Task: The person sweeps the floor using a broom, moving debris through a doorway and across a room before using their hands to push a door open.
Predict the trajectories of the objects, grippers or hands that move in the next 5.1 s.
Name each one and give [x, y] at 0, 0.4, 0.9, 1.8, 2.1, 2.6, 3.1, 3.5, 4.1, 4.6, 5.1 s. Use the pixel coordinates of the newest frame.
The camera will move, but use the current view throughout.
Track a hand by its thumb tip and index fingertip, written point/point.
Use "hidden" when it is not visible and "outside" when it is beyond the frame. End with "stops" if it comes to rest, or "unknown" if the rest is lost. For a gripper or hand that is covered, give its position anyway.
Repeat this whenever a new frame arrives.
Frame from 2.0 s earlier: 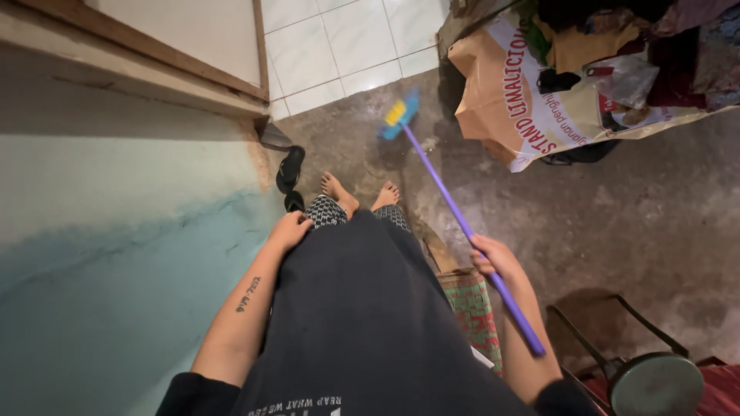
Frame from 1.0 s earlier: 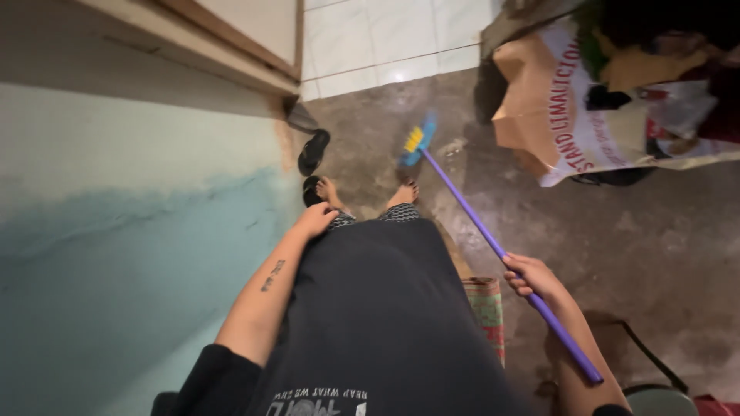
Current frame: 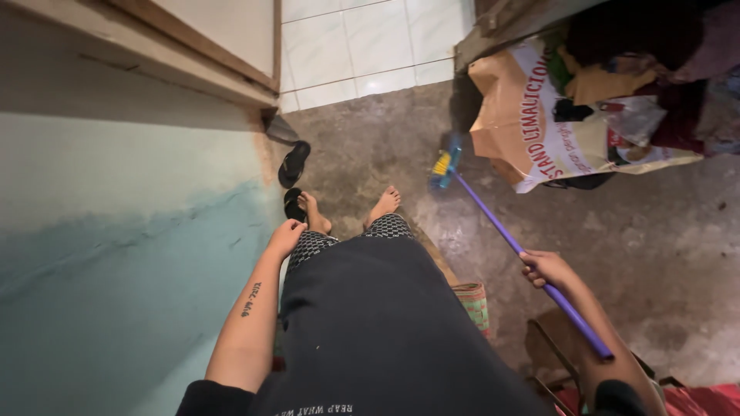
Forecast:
broom with purple handle and blue-yellow head: [515, 247] [479, 188] [513, 264] [478, 230] [520, 286] [475, 239] [448, 229] [451, 227] [488, 187] [495, 226] [509, 146]
left hand: [305, 225]/[302, 227] [326, 220]/[321, 218] [325, 207]/[319, 207] [327, 218]/[319, 218] [337, 214]/[330, 214] [344, 219]/[337, 218] [339, 219]/[332, 218] [343, 209]/[335, 207] [358, 180]/[347, 172] [389, 88]/[377, 82] [533, 79]/[594, 79]
right hand: [521, 253]/[515, 254] [493, 200]/[503, 218] [519, 279]/[522, 297] [481, 245]/[479, 253] [524, 296]/[521, 305] [485, 256]/[480, 256] [452, 235]/[453, 243] [452, 234]/[452, 240] [491, 200]/[492, 209] [499, 233]/[501, 226] [513, 160]/[496, 152]

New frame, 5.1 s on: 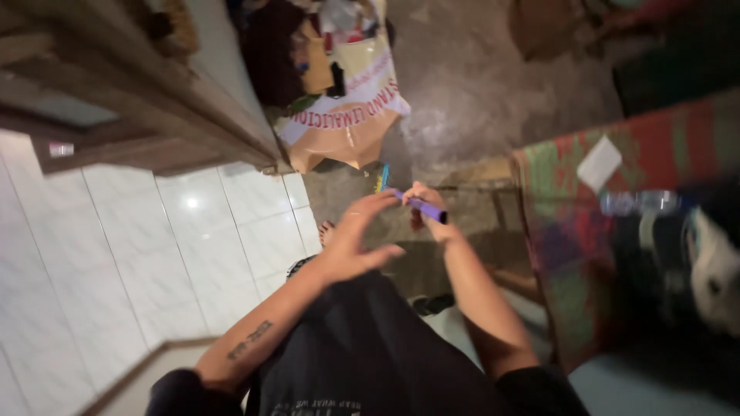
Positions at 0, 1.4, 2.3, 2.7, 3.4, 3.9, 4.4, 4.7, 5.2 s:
broom with purple handle and blue-yellow head: [402, 198] [424, 274] [398, 320] [397, 268] [424, 239] [422, 233] [406, 290] [407, 313] [413, 342]
left hand: [390, 255]/[387, 208] [406, 254]/[389, 250] [399, 292]/[379, 275] [401, 243]/[396, 250] [433, 231]/[407, 220] [433, 221]/[407, 210] [420, 255]/[390, 250] [402, 300]/[400, 297] [415, 340]/[387, 326]
right hand: [414, 194]/[408, 209] [390, 247]/[391, 255] [369, 283]/[364, 293] [373, 237]/[375, 242] [392, 207]/[393, 212] [389, 205]/[393, 207] [374, 260]/[378, 263] [379, 280]/[380, 284] [374, 302]/[378, 308]

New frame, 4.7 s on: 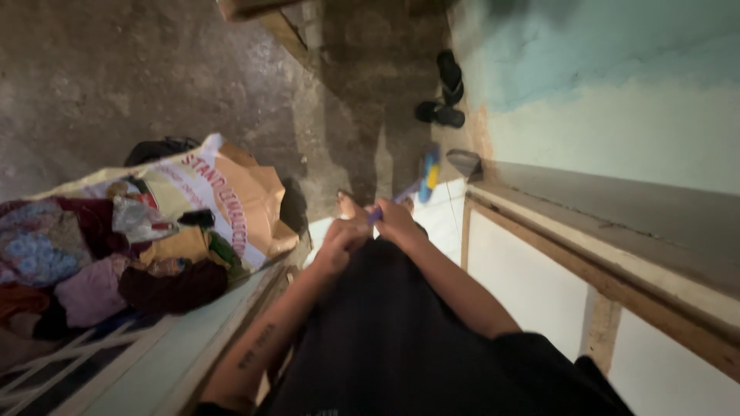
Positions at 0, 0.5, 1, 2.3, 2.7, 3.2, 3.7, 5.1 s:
broom with purple handle and blue-yellow head: [398, 199] [420, 208] [418, 214] [397, 234] [402, 229] [412, 229] [349, 198] [357, 88]
left hand: [362, 236]/[361, 234] [385, 257]/[373, 278] [404, 289]/[388, 297] [397, 277]/[397, 290] [411, 268]/[411, 283] [419, 304]/[405, 300] [309, 212]/[314, 207] [341, 136]/[336, 160]
right hand: [370, 212]/[377, 210] [387, 229]/[395, 223] [388, 234]/[399, 231] [383, 241]/[388, 235] [389, 235]/[396, 231] [396, 242]/[402, 230] [333, 208]/[337, 203] [348, 125]/[357, 119]

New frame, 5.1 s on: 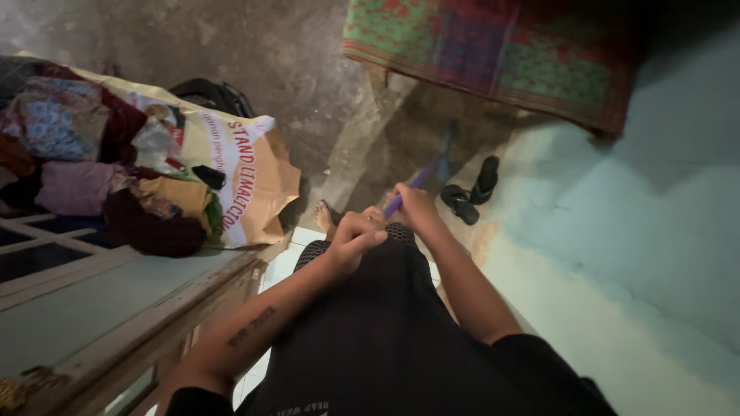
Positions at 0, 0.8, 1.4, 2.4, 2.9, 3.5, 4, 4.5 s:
broom with purple handle and blue-yellow head: [413, 187] [428, 186] [447, 164] [368, 153] [346, 166] [397, 198] [402, 196] [410, 178]
left hand: [381, 237]/[365, 247] [394, 227]/[378, 240] [414, 191]/[402, 207] [347, 198]/[351, 210] [358, 223]/[351, 242] [427, 381]/[432, 337] [487, 328]/[484, 294] [358, 198]/[373, 206]
right hand: [387, 198]/[397, 197] [400, 196]/[409, 197] [425, 178]/[428, 172] [355, 176]/[363, 177] [340, 188]/[349, 187] [382, 204]/[392, 203] [383, 210]/[393, 208] [393, 183]/[400, 184]

